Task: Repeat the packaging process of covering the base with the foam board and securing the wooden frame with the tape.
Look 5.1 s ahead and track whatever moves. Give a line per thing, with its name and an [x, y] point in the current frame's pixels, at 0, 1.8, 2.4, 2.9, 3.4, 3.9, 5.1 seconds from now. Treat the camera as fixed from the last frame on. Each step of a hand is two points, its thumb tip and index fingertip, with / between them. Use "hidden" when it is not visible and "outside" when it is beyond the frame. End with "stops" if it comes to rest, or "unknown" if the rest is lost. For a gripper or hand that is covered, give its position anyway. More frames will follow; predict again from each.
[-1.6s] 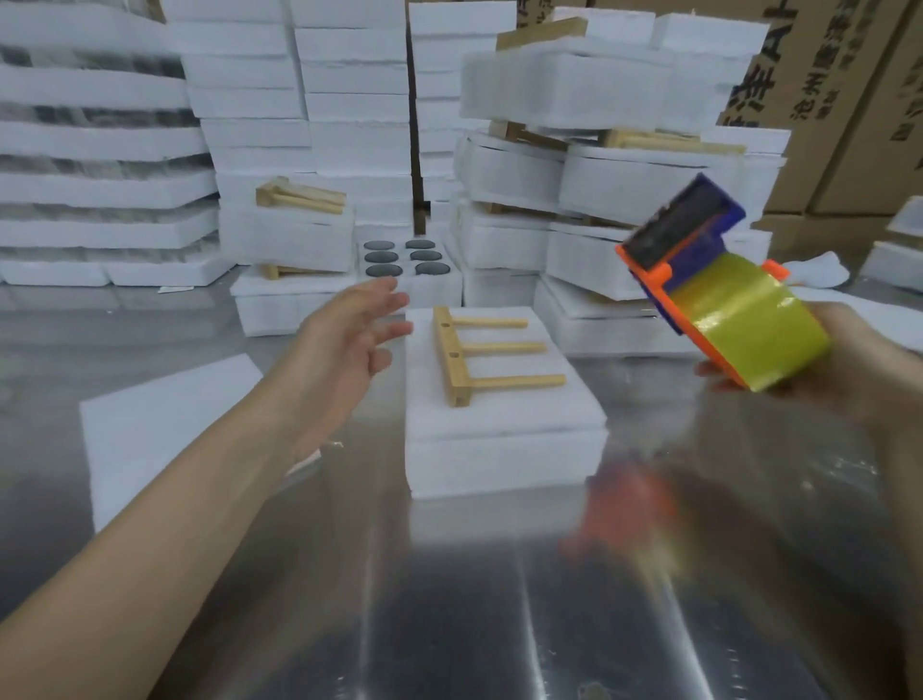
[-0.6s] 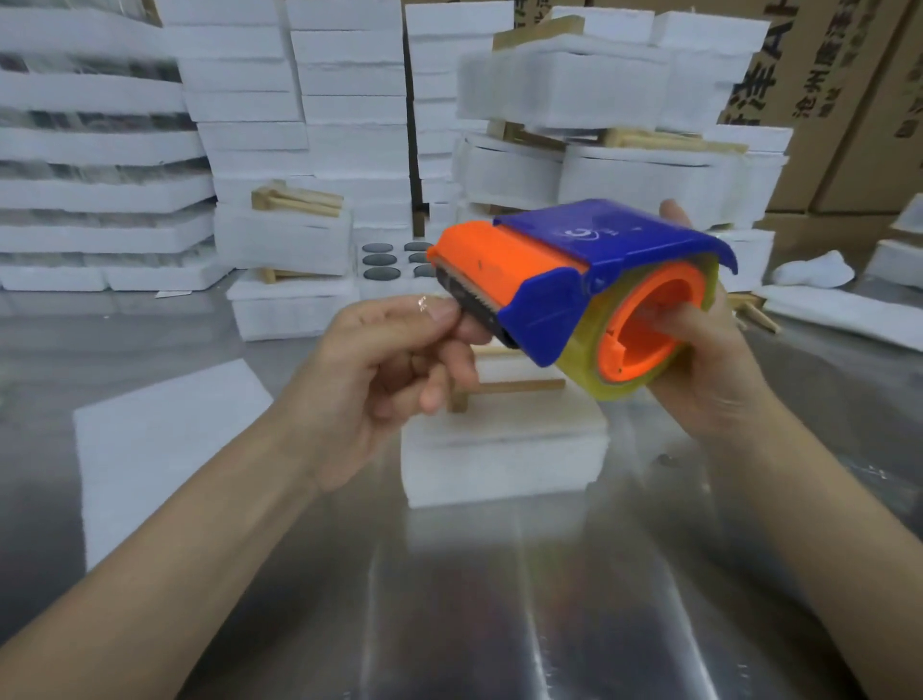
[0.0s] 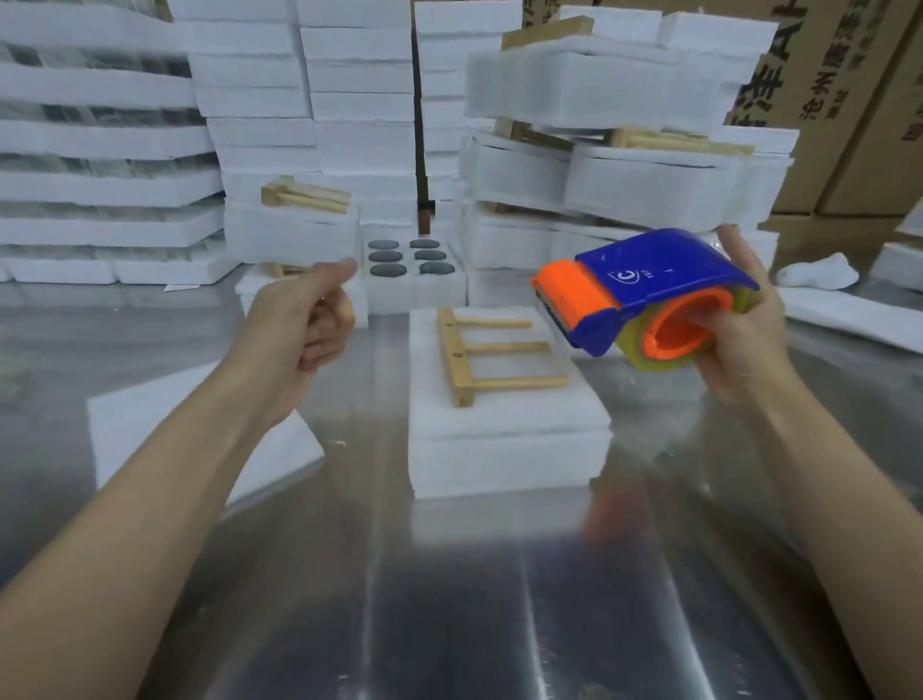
blue and orange tape dispenser: [652, 296] [618, 343] [711, 340] [708, 348] [720, 337] [734, 321] [739, 319]
left hand: [355, 268]/[342, 317] [489, 311]/[485, 289] [509, 310]/[474, 311] [587, 342]/[580, 349] [586, 340]/[580, 350] [591, 338]/[591, 350] [592, 342]/[593, 347]
right hand: [670, 297]/[719, 228] [641, 375]/[652, 306] [747, 359]/[729, 309] [739, 361]/[727, 316] [759, 351]/[747, 295] [763, 332]/[761, 271] [735, 323]/[767, 276]

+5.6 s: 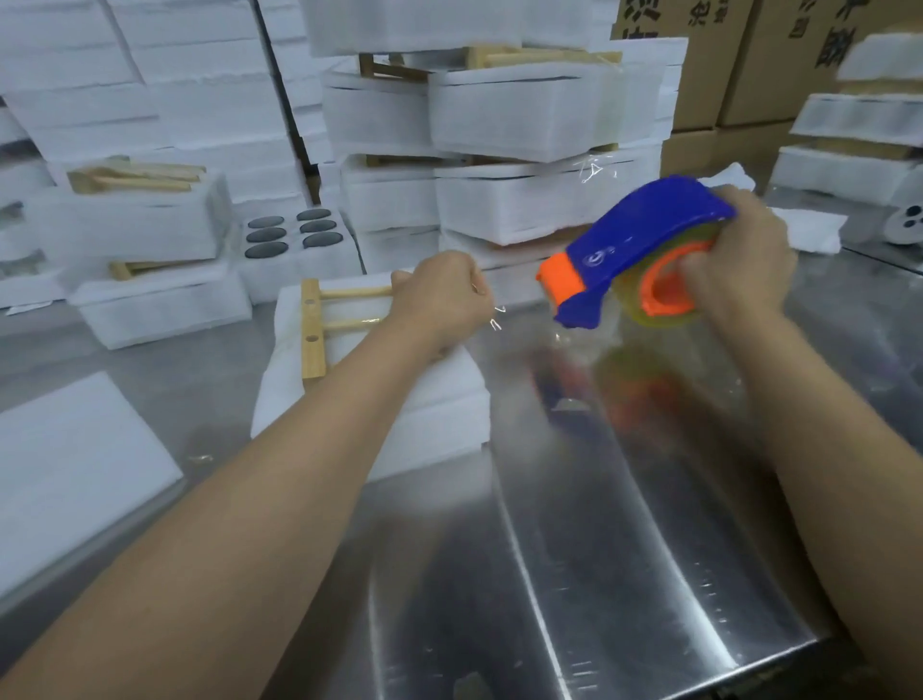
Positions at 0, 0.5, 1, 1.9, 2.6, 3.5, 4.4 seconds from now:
blue and orange tape dispenser: [642, 251] [691, 310] [664, 310] stops
white foam box with lid: [368, 382] [368, 382] [368, 382] [349, 390] [325, 341] stops
wooden frame with three pegs: [337, 326] [337, 326] [337, 326] [312, 332] [294, 310] [295, 308] [303, 310]
left hand: [476, 292]/[485, 299] [471, 327]/[461, 294] [487, 313]/[458, 293] [286, 328]/[323, 320] [270, 316]/[315, 311] [258, 318]/[308, 316] [269, 314]/[313, 317]
right hand: [690, 256]/[692, 215] [723, 281]/[758, 270] [687, 212]/[686, 184] [437, 285]/[390, 312] [432, 301]/[407, 303] [438, 314]/[431, 332] [455, 267]/[399, 296]

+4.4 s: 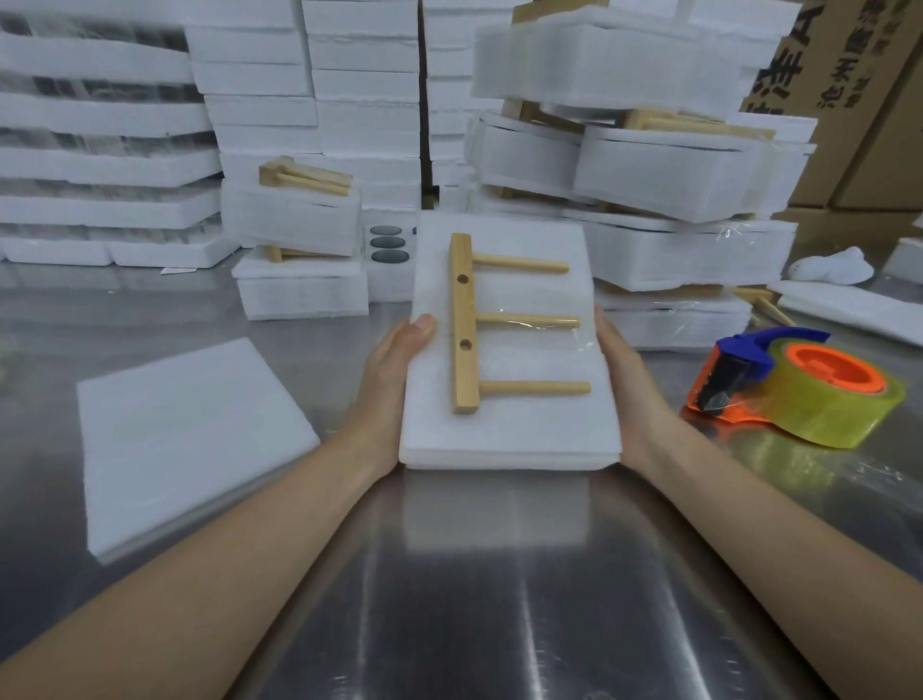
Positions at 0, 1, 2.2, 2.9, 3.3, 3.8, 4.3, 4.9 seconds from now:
white foam box with lid: [509, 346] [459, 330] [274, 134] [302, 142] stops
wooden frame with three pegs: [499, 322] [445, 286] [289, 94] [313, 105] stops
foam base with six round holes: [389, 257] [389, 257] [389, 257] [415, 272] [429, 305] [473, 374] [491, 399] [491, 399]
flat white foam board: [190, 436] [190, 436] [190, 436] [190, 436] [190, 436] [174, 437] [332, 186] [479, 326]
left hand: [438, 318]/[451, 326] [387, 305]/[418, 315] [432, 335]/[454, 349] [398, 343]/[370, 295] [361, 342]/[357, 294] [287, 400]/[275, 373] [242, 209]/[251, 168] [410, 329]/[391, 317]
right hand: [592, 305]/[533, 321] [486, 433]/[484, 329] [340, 169]/[317, 97] [416, 323]/[415, 293] [434, 365]/[443, 331] [495, 350]/[482, 350] [528, 322]/[510, 342] [558, 315]/[550, 301]

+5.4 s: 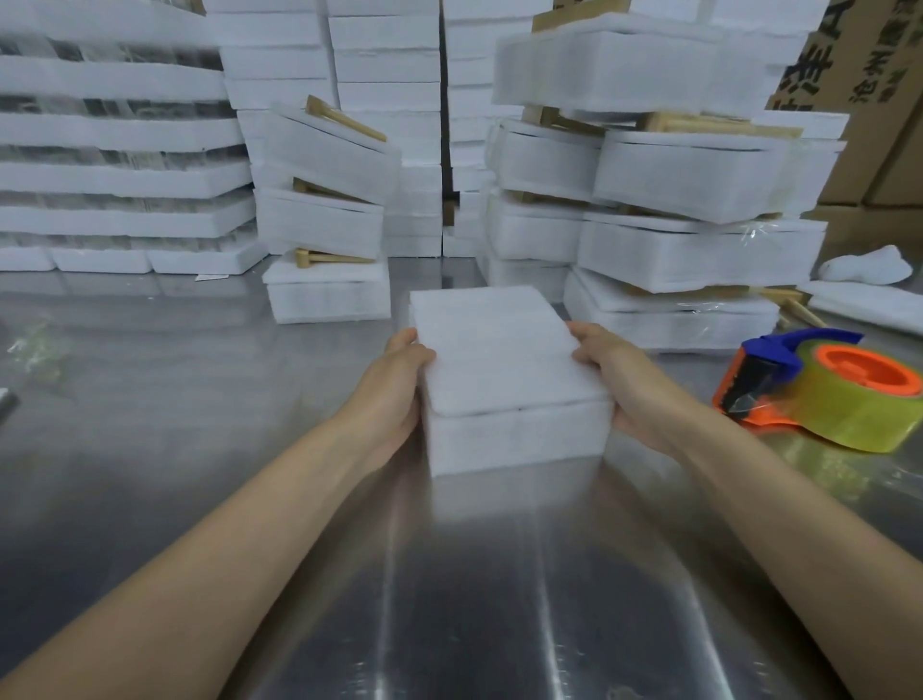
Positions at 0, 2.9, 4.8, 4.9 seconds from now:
blue and orange tape dispenser: [819, 387] [819, 387] [797, 346] [773, 306]
wooden frame with three pegs: hidden [615, 272] [509, 327] [509, 327]
left hand: [433, 357]/[442, 332] [458, 350]/[464, 319] [370, 299]/[388, 292] [361, 270]/[383, 271]
right hand: [574, 359]/[541, 335] [641, 238]/[639, 237] outside [863, 309]/[838, 294]

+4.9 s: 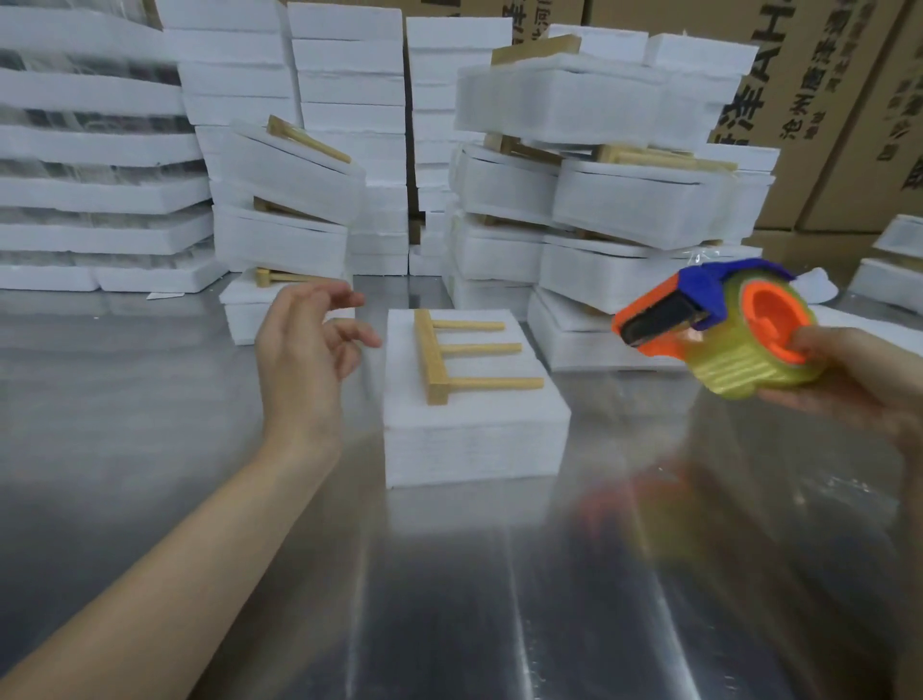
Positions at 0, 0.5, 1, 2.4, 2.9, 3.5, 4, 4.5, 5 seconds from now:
blue and orange tape dispenser: [718, 325] [556, 304] [561, 299] [642, 318] [629, 345] [628, 351] [675, 354] [678, 342] [682, 325]
left hand: [321, 293]/[344, 294] [450, 305]/[500, 390] [438, 310]/[468, 339] [319, 338]/[312, 346] [376, 404]/[316, 377] [520, 329]/[500, 310] [553, 338]/[553, 328] [569, 352]/[563, 357] [569, 357]/[570, 364]
right hand: [794, 329]/[772, 314] [581, 347]/[567, 297] [577, 353]/[573, 291] [675, 340]/[679, 304] [648, 360]/[652, 336] [653, 376]/[654, 344] [725, 377]/[718, 327] [729, 359]/[723, 301] [722, 339]/[744, 277]

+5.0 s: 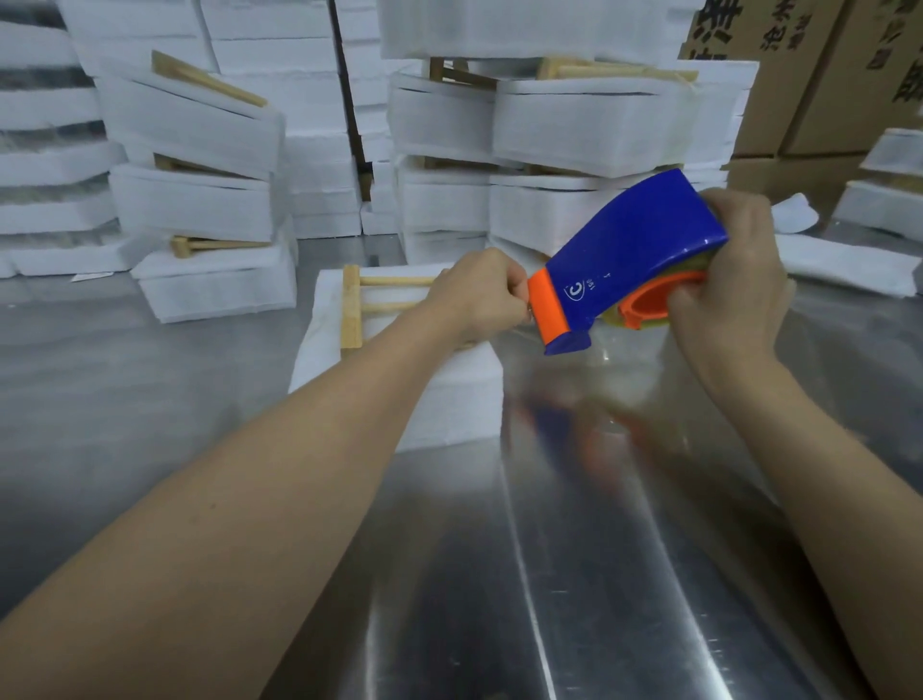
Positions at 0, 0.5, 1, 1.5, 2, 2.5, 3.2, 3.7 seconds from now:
blue and orange tape dispenser: [629, 263] [716, 305] [748, 347] stops
foam base with six round holes: [453, 411] [453, 411] [453, 411] [453, 411] [453, 411] [453, 411] [405, 376] [398, 396]
flat white foam board: [378, 326] [378, 326] [378, 326] [378, 326] [378, 326] [378, 326] [376, 279] [377, 327]
wooden frame with three pegs: [375, 307] [375, 307] [375, 307] [375, 307] [375, 307] [375, 307] [380, 264] [374, 307]
left hand: [514, 309]/[516, 317] [518, 306]/[511, 317] [520, 291]/[529, 307] [520, 299]/[523, 309] [522, 313]/[492, 309] [459, 198]/[463, 175] [268, 268]/[317, 245] [298, 304]/[343, 315]
right hand: [678, 276]/[699, 201] [784, 303]/[796, 282] [605, 286]/[586, 260] [525, 311]/[538, 291] [510, 360]/[506, 343] [526, 330]/[504, 314] [462, 282]/[454, 233] [442, 303]/[433, 318]

